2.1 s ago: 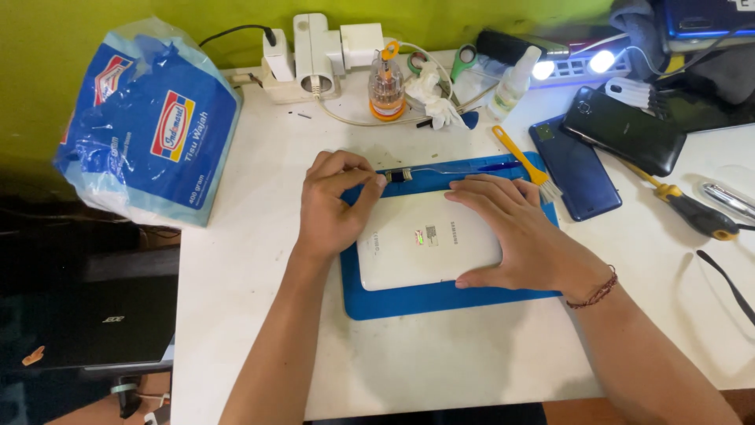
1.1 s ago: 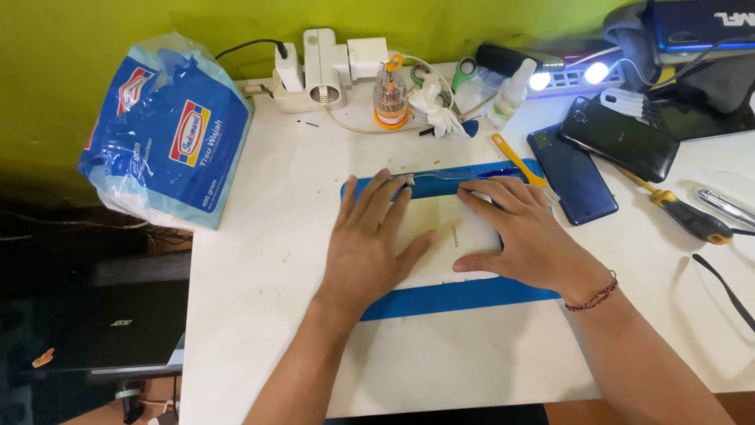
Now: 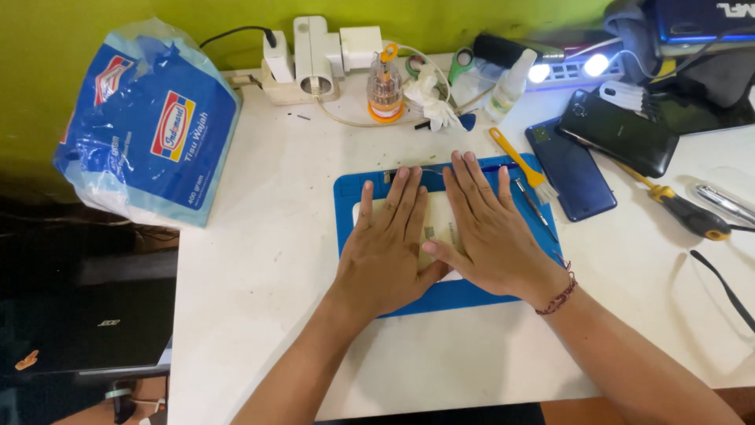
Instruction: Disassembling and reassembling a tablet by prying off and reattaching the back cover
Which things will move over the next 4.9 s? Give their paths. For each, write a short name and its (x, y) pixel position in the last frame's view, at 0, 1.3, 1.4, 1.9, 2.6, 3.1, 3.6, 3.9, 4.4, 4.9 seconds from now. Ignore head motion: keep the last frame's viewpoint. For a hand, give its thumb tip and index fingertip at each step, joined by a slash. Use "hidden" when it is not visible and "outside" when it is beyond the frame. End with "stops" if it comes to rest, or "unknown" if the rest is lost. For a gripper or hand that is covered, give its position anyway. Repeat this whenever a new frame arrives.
white Samsung tablet: (427, 240) (427, 241) (428, 241) (431, 243) (445, 253) (437, 284) (453, 306) (459, 310) (458, 310) (470, 275)
left hand: (450, 259)/(425, 190) (446, 247)/(392, 205) (446, 249)/(390, 207) (451, 253)/(393, 211) (451, 238)/(425, 249) (443, 254)/(437, 257) (457, 265)/(452, 284) (462, 263)/(460, 282) (459, 255)/(450, 286) (442, 223)/(444, 248)
right hand: (421, 243)/(441, 175) (438, 230)/(448, 178) (438, 231)/(447, 182) (469, 212)/(485, 181) (484, 227)/(505, 218) (465, 233)/(465, 223) (468, 219)/(466, 238) (467, 224)/(467, 247) (462, 220)/(467, 245) (480, 199)/(483, 224)

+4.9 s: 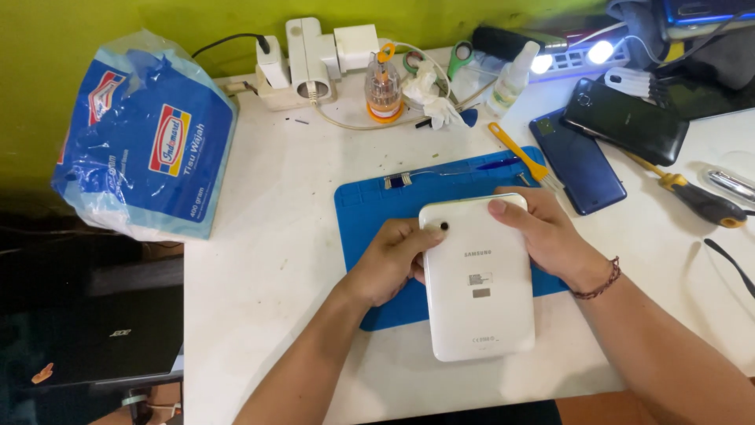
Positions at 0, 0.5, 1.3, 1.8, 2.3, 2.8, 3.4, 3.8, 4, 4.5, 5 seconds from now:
white Samsung tablet: (478, 277) (469, 301) (466, 313) (465, 317) (466, 318) (477, 323) (499, 298) (469, 215) (458, 217) (462, 238) (458, 237)
left hand: (447, 225)/(449, 251) (455, 225)/(440, 271) (454, 240)/(453, 269) (451, 243)/(456, 265) (453, 241)/(453, 263) (448, 252)/(457, 260) (441, 230)/(440, 246) (394, 192)/(397, 200) (400, 195)/(394, 199) (441, 239)/(436, 227) (439, 229)/(432, 226)
right hand: (484, 199)/(489, 223) (476, 208)/(480, 246) (470, 239)/(484, 264) (466, 242)/(478, 269) (465, 228)/(487, 265) (468, 235)/(491, 264) (503, 185)/(471, 237) (564, 166)/(495, 164) (495, 197)/(488, 178) (482, 233)/(494, 220) (480, 220)/(497, 217)

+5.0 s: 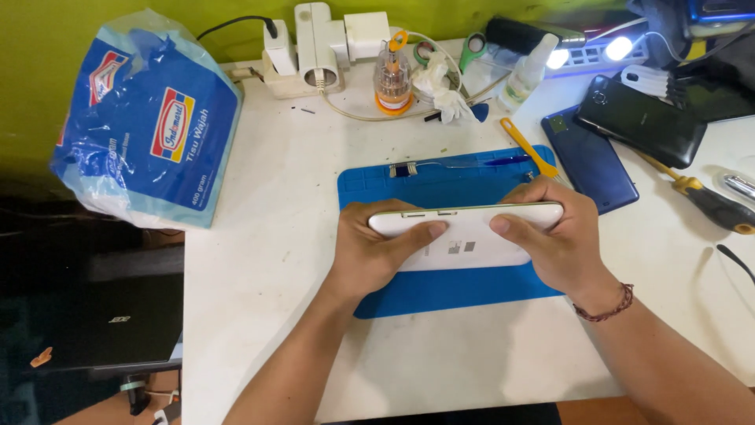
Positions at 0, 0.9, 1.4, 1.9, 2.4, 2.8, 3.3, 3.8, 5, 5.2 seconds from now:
white Samsung tablet: (465, 236) (447, 233) (439, 244) (449, 234) (440, 245) (454, 249) (454, 246) (464, 236) (465, 228) (444, 208)
left hand: (445, 227)/(438, 224) (487, 227)/(462, 224) (520, 232)/(482, 239) (513, 228)/(462, 223) (491, 235)/(460, 243) (469, 244)/(439, 242) (464, 237)/(449, 244) (455, 230)/(436, 222) (446, 228)/(445, 223) (404, 204)/(406, 206)
right hand: (487, 219)/(505, 216) (506, 226)/(489, 227) (528, 235)/(492, 221) (532, 217)/(498, 210) (505, 239)/(493, 224) (498, 252)/(491, 237) (492, 245)/(487, 237) (494, 226)/(500, 212) (493, 216)/(525, 188) (529, 193)/(514, 194)

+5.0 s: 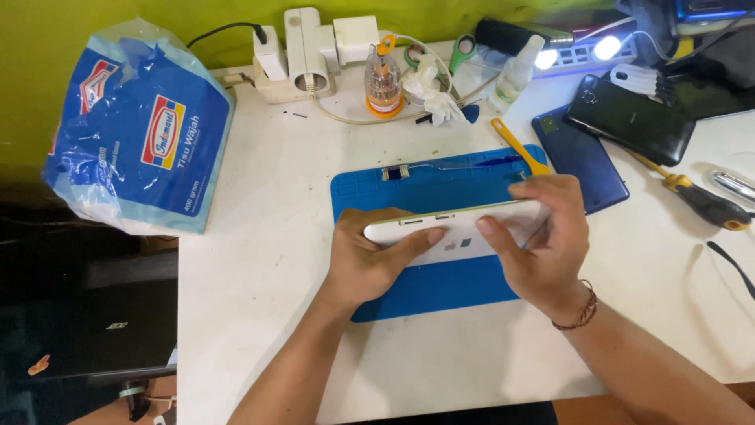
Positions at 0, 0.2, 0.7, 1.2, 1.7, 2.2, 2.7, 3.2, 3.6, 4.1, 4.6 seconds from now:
white Samsung tablet: (458, 231) (438, 211) (463, 281) (449, 304) (440, 311) (453, 291) (456, 301) (456, 303) (447, 269) (440, 286) (461, 318)
left hand: (438, 231)/(438, 226) (398, 207)/(400, 209) (440, 247)/(446, 244) (444, 243)/(433, 273) (432, 239)/(433, 256) (431, 225)/(440, 240) (441, 232)/(428, 266) (438, 224)/(422, 268) (395, 202)/(404, 221) (397, 194)/(408, 193) (438, 238)/(445, 257)
right hand: (485, 219)/(517, 191) (522, 196)/(508, 197) (493, 200)/(500, 227) (466, 231)/(470, 255) (466, 226)/(484, 267) (480, 204)/(494, 246) (458, 229)/(476, 248) (456, 230)/(469, 248) (484, 197)/(471, 227) (465, 218)/(462, 245) (444, 246)/(461, 275)

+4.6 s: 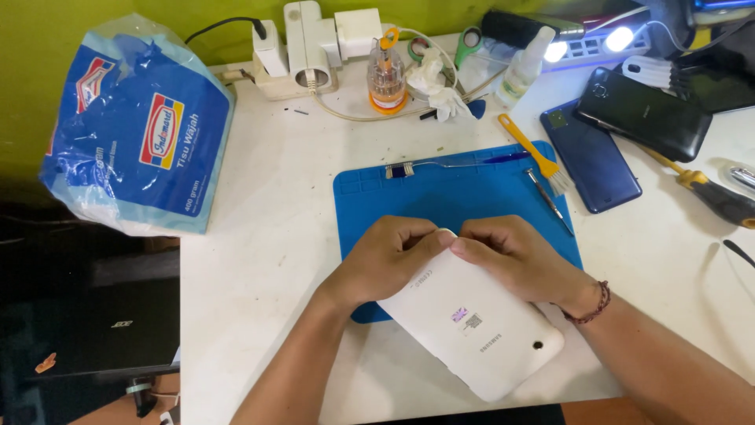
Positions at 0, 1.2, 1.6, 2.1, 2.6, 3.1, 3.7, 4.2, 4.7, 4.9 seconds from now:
white Samsung tablet: (466, 315) (448, 201) (467, 218) (465, 217) (462, 208) (461, 207) (458, 201) (456, 192) (443, 177) (471, 204)
left hand: (442, 233)/(449, 252) (414, 201)/(407, 189) (450, 232)/(442, 222) (449, 232)/(437, 218) (433, 214)/(435, 208) (434, 212)/(436, 206) (435, 207)/(430, 201) (444, 204)/(425, 196) (395, 194)/(400, 192) (421, 218)/(425, 224)
right hand: (447, 241)/(466, 271) (489, 196)/(503, 174) (481, 219)/(533, 196) (478, 219)/(532, 197) (513, 196)/(526, 192) (532, 191)/(527, 187) (548, 180)/(526, 176) (494, 180)/(515, 169) (505, 172)/(510, 166) (532, 152)/(519, 166)

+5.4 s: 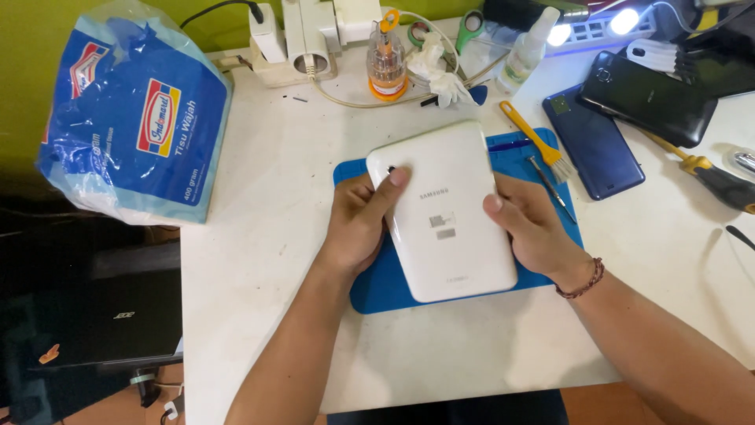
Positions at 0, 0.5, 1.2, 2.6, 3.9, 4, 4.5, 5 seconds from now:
white Samsung tablet: (442, 213) (453, 163) (425, 140) (445, 226) (458, 212) stops
left hand: (404, 165)/(410, 193) (461, 216)/(454, 215) (444, 185)/(446, 189) (466, 248)/(420, 216) (459, 221)/(411, 219) (459, 218)/(411, 217) (458, 213)/(408, 208) (465, 220)/(415, 218)
right hand: (477, 190)/(481, 218) (491, 156)/(468, 170) (485, 180)/(486, 233) (486, 246)/(475, 223) (497, 207)/(512, 202) (500, 206)/(513, 202) (548, 194)/(515, 199) (514, 192)/(517, 200)

